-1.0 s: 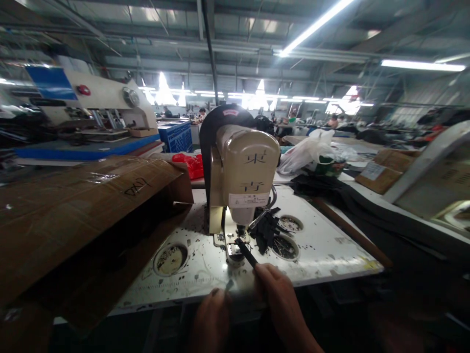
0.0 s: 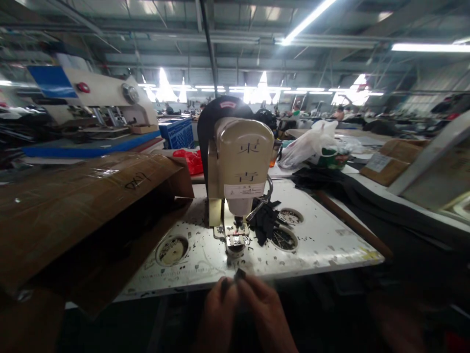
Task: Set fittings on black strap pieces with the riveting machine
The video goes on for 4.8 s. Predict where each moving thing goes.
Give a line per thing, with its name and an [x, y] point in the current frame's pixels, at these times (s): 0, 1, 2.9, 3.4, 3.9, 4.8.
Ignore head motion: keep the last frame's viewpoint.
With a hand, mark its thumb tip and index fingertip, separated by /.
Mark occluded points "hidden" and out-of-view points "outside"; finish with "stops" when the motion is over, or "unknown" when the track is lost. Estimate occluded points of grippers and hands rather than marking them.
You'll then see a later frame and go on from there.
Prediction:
black strap piece: [239, 277] [238, 253] [239, 248] [238, 247] hidden hidden
left hand: [237, 283]/[235, 287] [228, 238]/[226, 242] unknown
right hand: [238, 282]/[232, 290] [240, 255]/[240, 270] [239, 250]/[245, 264] [240, 252]/[244, 264] [266, 226]/[266, 225] [258, 268]/[252, 272]

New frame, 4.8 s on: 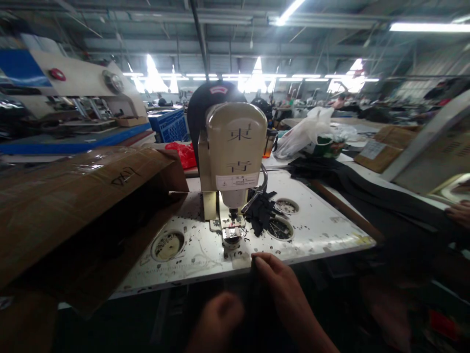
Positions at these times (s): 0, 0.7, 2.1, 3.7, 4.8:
black strap piece: [255, 269] [237, 270] [236, 239] hidden hidden
left hand: [243, 296]/[242, 306] [240, 267]/[239, 272] [233, 225]/[229, 227] unknown
right hand: [254, 259]/[249, 262] [238, 265]/[234, 266] [235, 242]/[239, 254] [259, 235]/[257, 235] [234, 267]/[228, 265]

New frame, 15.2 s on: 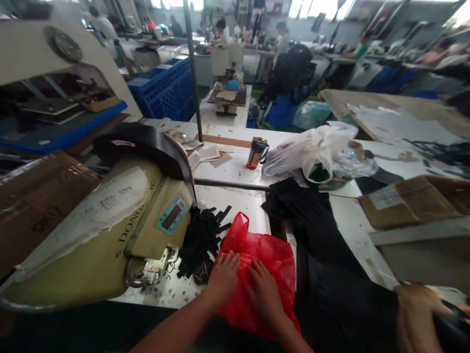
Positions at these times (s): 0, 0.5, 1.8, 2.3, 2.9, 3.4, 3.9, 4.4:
red plastic bag: [256, 275] [258, 258] stops
bunch of black strap pieces: [201, 239] [201, 239] [204, 220] [201, 219] [211, 208] [255, 242] [253, 259] [247, 261]
left hand: [238, 275]/[243, 259] [208, 264]/[202, 249] [205, 240]/[190, 225] [205, 228]/[204, 218] [211, 217]/[212, 201] [254, 264]/[258, 241] [234, 274]/[239, 256] [194, 265]/[190, 251]
right hand: [251, 282]/[247, 266] [221, 236]/[222, 222] [207, 216]/[216, 210] [203, 211]/[203, 214] [214, 196]/[212, 200] [263, 234]/[258, 238] [264, 235]/[265, 230] [221, 235]/[217, 233]

